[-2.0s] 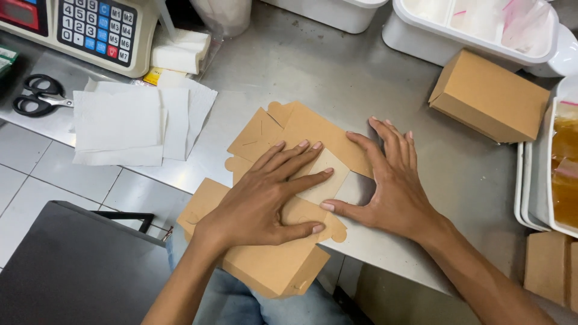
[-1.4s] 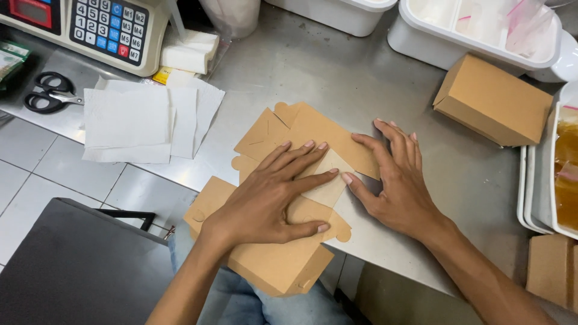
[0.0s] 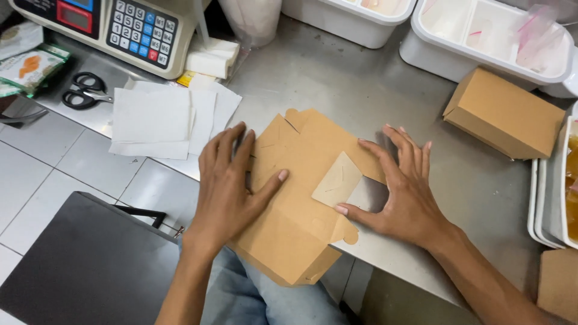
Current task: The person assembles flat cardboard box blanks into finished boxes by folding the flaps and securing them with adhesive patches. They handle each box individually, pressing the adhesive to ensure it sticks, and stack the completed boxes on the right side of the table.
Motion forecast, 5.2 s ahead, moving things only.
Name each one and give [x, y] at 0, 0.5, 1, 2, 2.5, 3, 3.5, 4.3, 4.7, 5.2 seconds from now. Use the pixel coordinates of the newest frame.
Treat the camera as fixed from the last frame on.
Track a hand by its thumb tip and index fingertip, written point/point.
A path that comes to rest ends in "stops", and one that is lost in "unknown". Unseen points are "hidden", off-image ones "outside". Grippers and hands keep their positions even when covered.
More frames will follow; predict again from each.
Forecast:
flat brown cardboard box blank: [294, 197] [301, 207] [353, 224] [348, 224] [347, 225] [348, 223] [349, 223] [369, 232] [357, 210] [458, 84]
left hand: [284, 173]/[254, 134] [290, 175]/[294, 152] [327, 201]/[329, 199] [322, 168]/[320, 148] [318, 193]/[324, 152] [319, 196]/[322, 151] [324, 163]/[318, 144] [340, 219]/[312, 171] [315, 171]/[314, 166] [284, 53]/[283, 41]
right hand: [338, 212]/[358, 145] [346, 206]/[335, 175] [348, 191]/[345, 147] [344, 192]/[341, 149] [345, 192]/[341, 150] [345, 192]/[342, 149] [345, 192]/[342, 150] [377, 202]/[406, 181] [424, 173]/[432, 174] outside

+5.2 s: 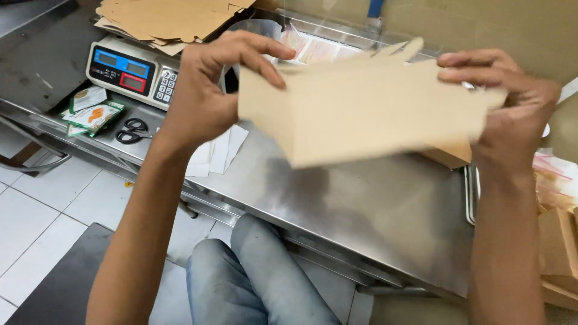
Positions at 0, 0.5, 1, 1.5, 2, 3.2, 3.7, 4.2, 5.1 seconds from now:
flat brown cardboard box blank: [366, 107] [323, 189] [321, 188] [322, 188] [318, 183] [326, 192] [321, 187] [321, 186] [319, 181]
left hand: [281, 93]/[281, 88] [295, 202]/[313, 187] [306, 203]/[318, 181] [305, 216]/[313, 188] [310, 224]/[307, 214] [363, 245]/[375, 188] [373, 224]/[377, 176] [362, 228]/[372, 194] [361, 217]/[369, 205]
right hand: [441, 86]/[443, 83] [370, 201]/[356, 199] [352, 211]/[344, 188] [373, 195]/[363, 190] [412, 229]/[406, 220] [408, 218]/[413, 194] [373, 218]/[376, 196] [387, 219]/[382, 205] [387, 206]/[399, 193]

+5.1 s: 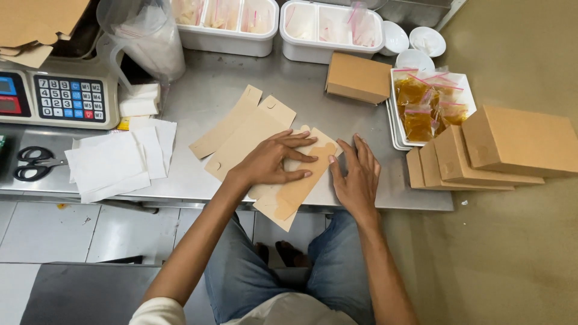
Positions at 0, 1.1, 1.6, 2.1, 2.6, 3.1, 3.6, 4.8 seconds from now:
left hand: [311, 176]/[316, 162] [313, 176]/[315, 158] [315, 174]/[319, 157] [311, 166]/[311, 148] [304, 161]/[315, 147] [311, 162]/[315, 147] [308, 156]/[315, 147] [308, 157]/[315, 148]
right hand: [331, 157]/[338, 142] [314, 175]/[333, 144] [329, 167]/[337, 145] [315, 164]/[328, 140] [306, 190]/[330, 136] [328, 155]/[337, 136] [324, 154]/[340, 129] [303, 195]/[334, 136]

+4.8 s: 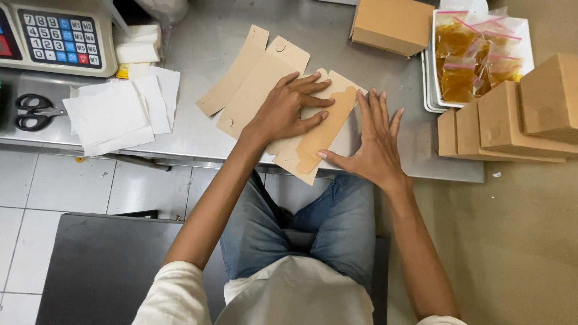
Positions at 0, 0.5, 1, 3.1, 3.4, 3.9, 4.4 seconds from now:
right hand: [318, 158]/[358, 92] [347, 117]/[367, 94] [335, 125]/[367, 89] [325, 147]/[357, 91] [325, 146]/[357, 92] [351, 109]/[363, 89] [334, 129]/[364, 89]

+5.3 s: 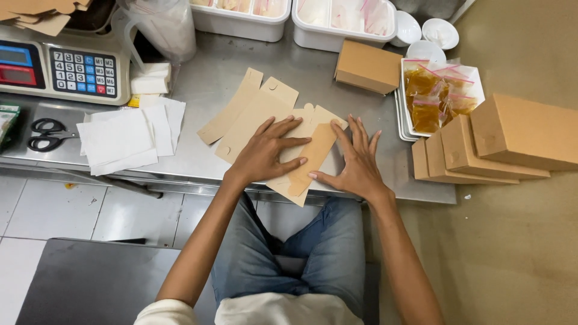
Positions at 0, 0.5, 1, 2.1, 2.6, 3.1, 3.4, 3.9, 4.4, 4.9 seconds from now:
right hand: [311, 178]/[332, 123] [316, 168]/[330, 127] [330, 147]/[345, 125] [311, 174]/[345, 118] [321, 155]/[354, 120] [331, 143]/[359, 119] [336, 138]/[359, 118] [332, 142]/[356, 122] [322, 151]/[352, 121] [315, 166]/[354, 121]

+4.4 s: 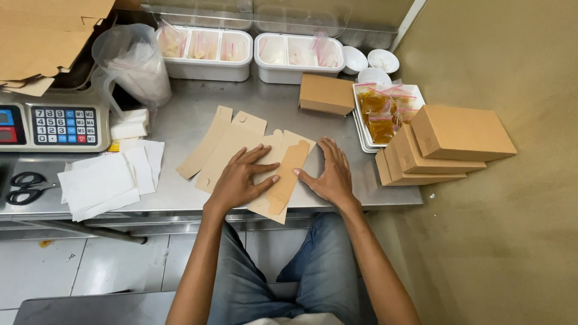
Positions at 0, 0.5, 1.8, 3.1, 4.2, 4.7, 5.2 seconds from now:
flat brown cardboard box blank: [247, 163] [248, 163] [255, 164] [249, 151] [259, 146] [261, 154] [239, 225]
left hand: [278, 180]/[279, 166] [278, 180]/[280, 166] [287, 183]/[282, 167] [282, 202]/[299, 184] [274, 199]/[275, 191] [277, 225]/[281, 199] [210, 265]/[221, 249]
right hand: [295, 172]/[318, 142] [290, 187]/[319, 142] [292, 198]/[314, 151] [320, 166]/[315, 157] [313, 176]/[306, 170] [326, 170]/[320, 162] [325, 171]/[319, 167]

